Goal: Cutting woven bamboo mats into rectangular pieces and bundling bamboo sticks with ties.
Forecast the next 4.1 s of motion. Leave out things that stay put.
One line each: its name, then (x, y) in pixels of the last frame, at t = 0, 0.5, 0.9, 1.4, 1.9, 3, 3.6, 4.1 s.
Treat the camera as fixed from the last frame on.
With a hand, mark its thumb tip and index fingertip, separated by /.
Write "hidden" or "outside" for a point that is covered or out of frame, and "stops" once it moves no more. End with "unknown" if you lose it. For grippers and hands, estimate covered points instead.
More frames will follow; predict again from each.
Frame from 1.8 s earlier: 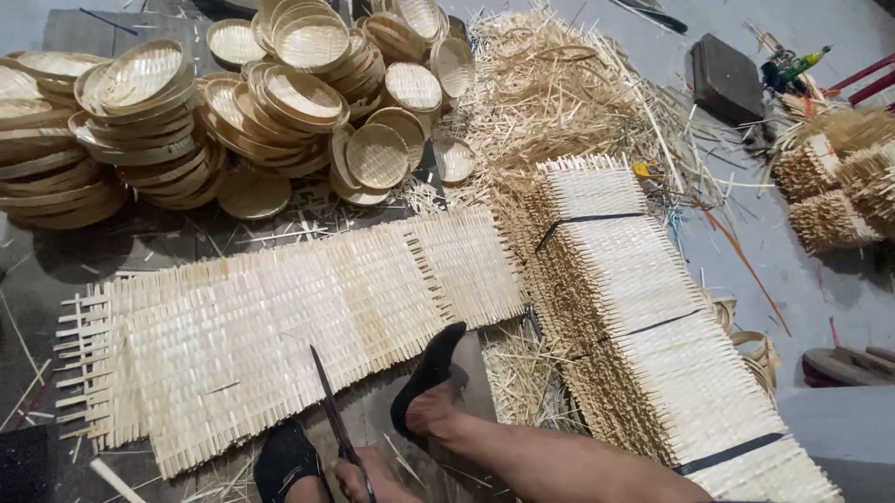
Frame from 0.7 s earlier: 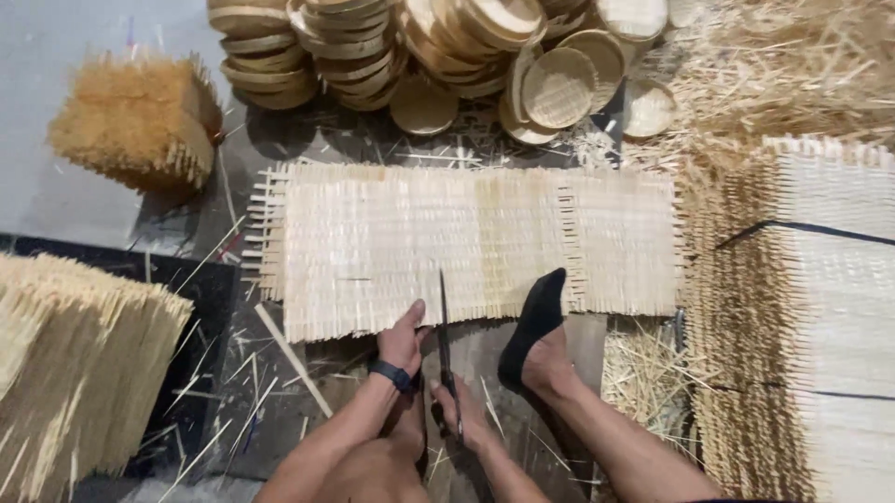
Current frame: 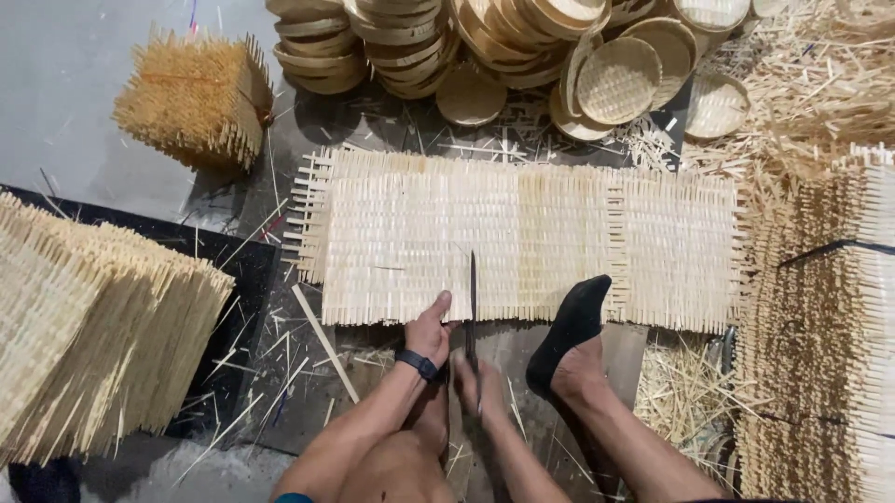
large black scissors: (473, 340) (477, 323) (476, 299) (481, 275) (482, 261) (486, 319) (494, 394) (494, 394)
medium woven bamboo mat: (468, 245) (471, 245) (471, 238) (473, 249) (472, 253) (548, 248) (548, 248) hidden
square woven bamboo piece: hidden hidden hidden hidden hidden (388, 241) (526, 225) (561, 249)
left hand: (445, 295)/(448, 294) (447, 295)/(450, 291) (442, 292)/(447, 291) (440, 288)/(446, 286) (441, 294)/(443, 293) (423, 285)/(438, 282) (517, 309)/(518, 296) (459, 267)/(458, 261)
right hand: (461, 354)/(465, 372) (464, 337)/(464, 346) (467, 330)/(462, 337) (471, 298)/(466, 323) (468, 288)/(466, 312) (476, 342)/(488, 343) (570, 319)/(549, 310) (613, 259)/(614, 250)

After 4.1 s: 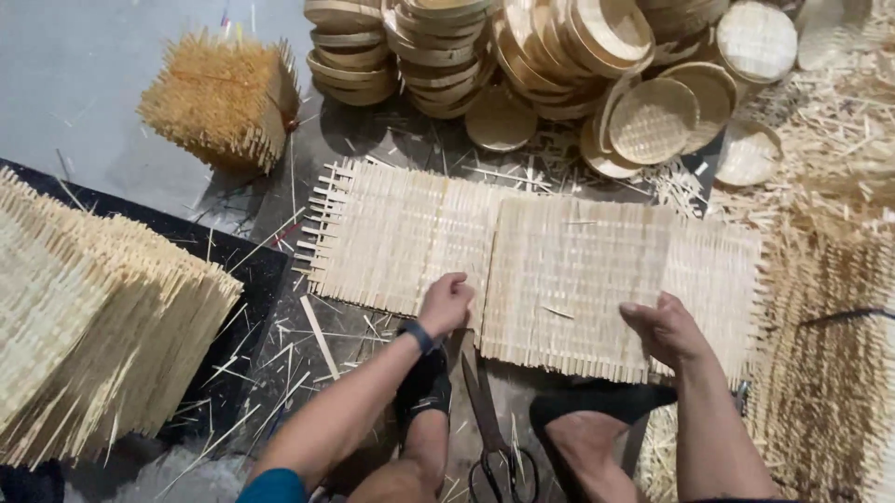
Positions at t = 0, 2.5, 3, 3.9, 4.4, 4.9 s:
bamboo measuring strip: (320, 337) (320, 337) (407, 382) (507, 404) (546, 390) hidden
square woven bamboo piece: (576, 286) outside stops
long woven bamboo mat: (420, 245) (420, 245) (420, 245) (507, 286) (395, 263) (483, 287)
left hand: (473, 294)/(471, 287) (293, 358)/(288, 359) (370, 376)/(373, 370) (331, 278)/(321, 272) (400, 316)/(400, 309) (350, 278)/(333, 275)
right hand: (629, 303)/(631, 293) (617, 391)/(623, 399) (443, 406)/(446, 387) (507, 371)/(497, 376) (546, 395)/(532, 397) unknown

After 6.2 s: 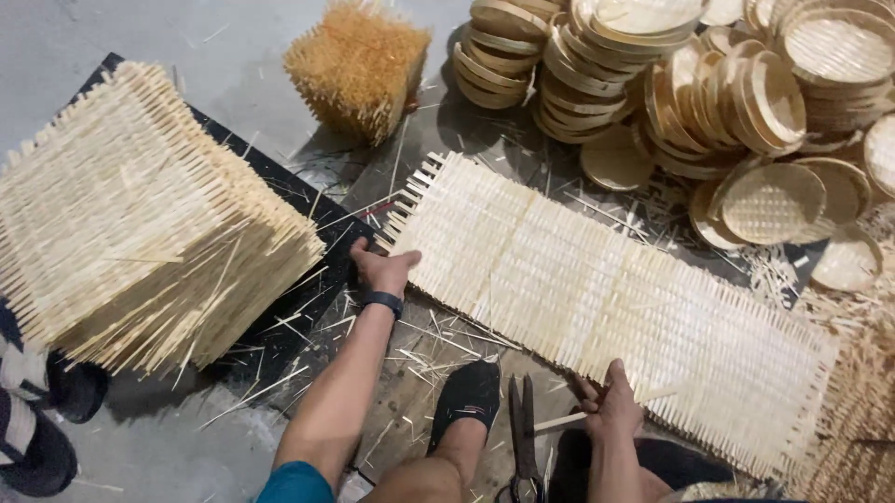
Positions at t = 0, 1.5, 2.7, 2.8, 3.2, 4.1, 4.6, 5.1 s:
bamboo measuring strip: (601, 411) (618, 409) (606, 417) (607, 418) (612, 459) (459, 290) (503, 284) (474, 276)
long woven bamboo mat: (608, 307) (641, 313) (637, 312) (639, 313) (632, 314) (616, 312) (628, 298) (612, 291)
left hand: (418, 253)/(370, 240) (447, 269)/(423, 262) (447, 283)/(419, 273) (450, 288)/(430, 277) (456, 282)/(453, 283) (464, 275)/(471, 276) (504, 265)/(492, 311) (460, 257)/(456, 258)
right hand: (617, 361)/(608, 374) (682, 396)/(662, 393) (640, 420)/(641, 418) (642, 416)/(643, 418) (644, 409)/(625, 410) (461, 299)/(465, 290) unknown

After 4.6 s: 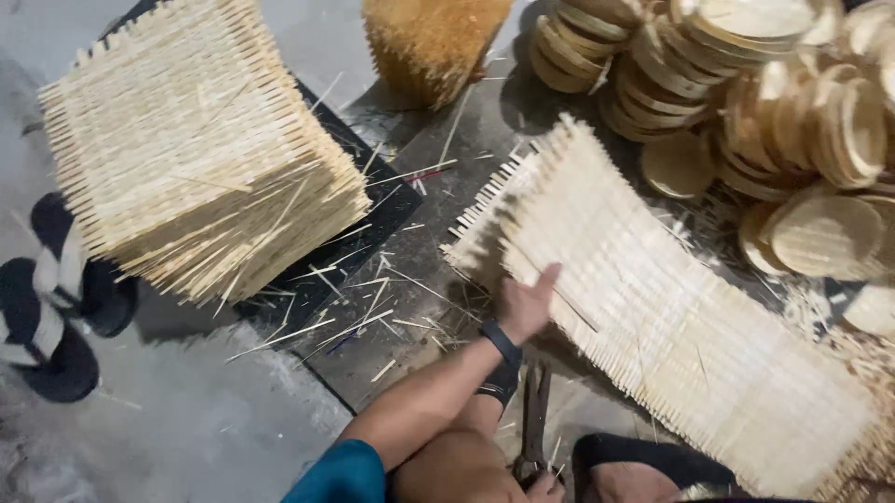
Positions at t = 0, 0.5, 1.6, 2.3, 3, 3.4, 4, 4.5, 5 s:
large black scissors: (532, 453) (533, 460) (554, 363) (570, 346) (583, 327) (608, 304) (610, 294) (606, 290) (586, 321)
bamboo measuring strip: (555, 289) (516, 274) (523, 280) (519, 283) (522, 284) (528, 294) (527, 294) (534, 291) (537, 282)
long woven bamboo mat: (671, 321) (653, 311) (654, 319) (656, 322) (660, 328) (662, 336) (662, 341) (672, 339) (734, 385)
left hand: (556, 269)/(536, 314) (506, 253)/(500, 253) (524, 276)/(535, 273) (540, 292)/(539, 292) (546, 291)/(544, 288) (553, 299)/(555, 292) (554, 299)/(552, 295) (556, 295)/(558, 290) (559, 287)/(568, 286)

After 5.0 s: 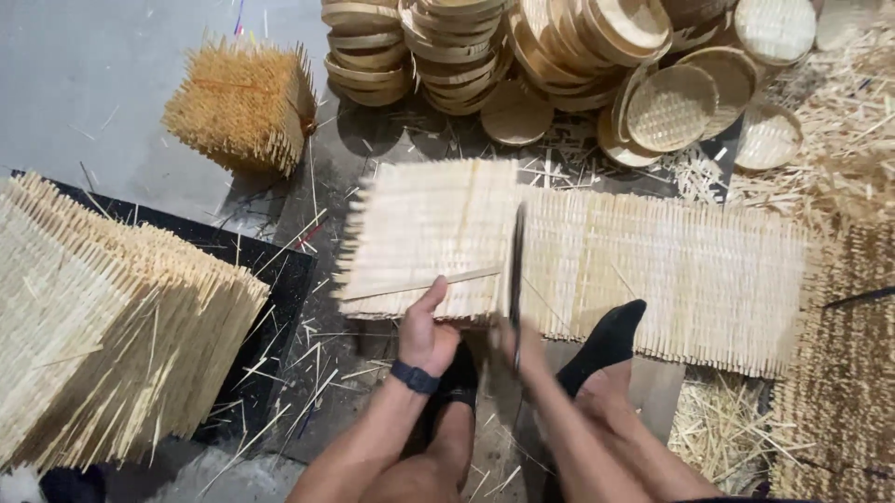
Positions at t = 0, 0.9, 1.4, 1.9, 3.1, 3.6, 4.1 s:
large black scissors: (516, 286) (512, 428) stops
bamboo measuring strip: (421, 285) (355, 355) (526, 333) (515, 346) (633, 390) (611, 427) (583, 476)
long woven bamboo mat: (660, 279) (660, 279) (660, 279) (660, 279) (655, 286) (797, 270) (586, 251)
square woven bamboo piece: (429, 238) (450, 240) (16, 257) (113, 273) (69, 300) stops
left hand: (439, 281)/(455, 273) (365, 402)/(366, 368) outside (41, 368)/(40, 373) (525, 288)/(482, 271) (711, 336)/(701, 271) (409, 278)/(408, 233)
right hand: (501, 324)/(503, 334) (427, 394)/(431, 386) (544, 394)/(544, 379) (536, 398)/(538, 389) (634, 457)/(634, 445) unknown

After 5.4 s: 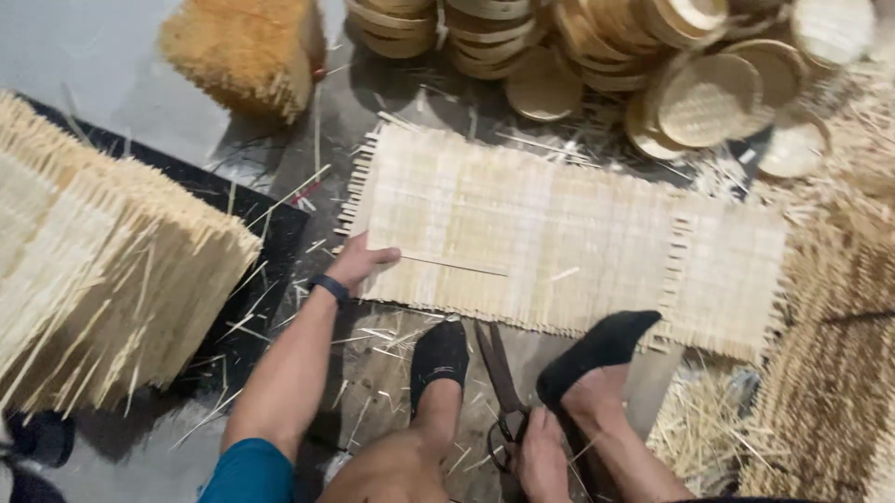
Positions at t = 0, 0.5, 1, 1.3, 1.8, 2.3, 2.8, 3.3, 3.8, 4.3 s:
large black scissors: (506, 398) (497, 367) (491, 344) (487, 346) (494, 347) (509, 328) (512, 306) (516, 295) (519, 291) (538, 295)
bamboo measuring strip: (441, 263) (438, 249) (438, 254) (435, 253) (434, 262) (422, 266) (430, 268) stops
left hand: (400, 256)/(398, 240) (390, 244)/(390, 215) (390, 244)/(389, 219) (390, 244)/(387, 220) (476, 332)/(480, 252) (466, 301)/(490, 276) (464, 300)/(489, 277) (465, 304)/(494, 277) (466, 301)/(492, 276) (469, 295)/(495, 270)

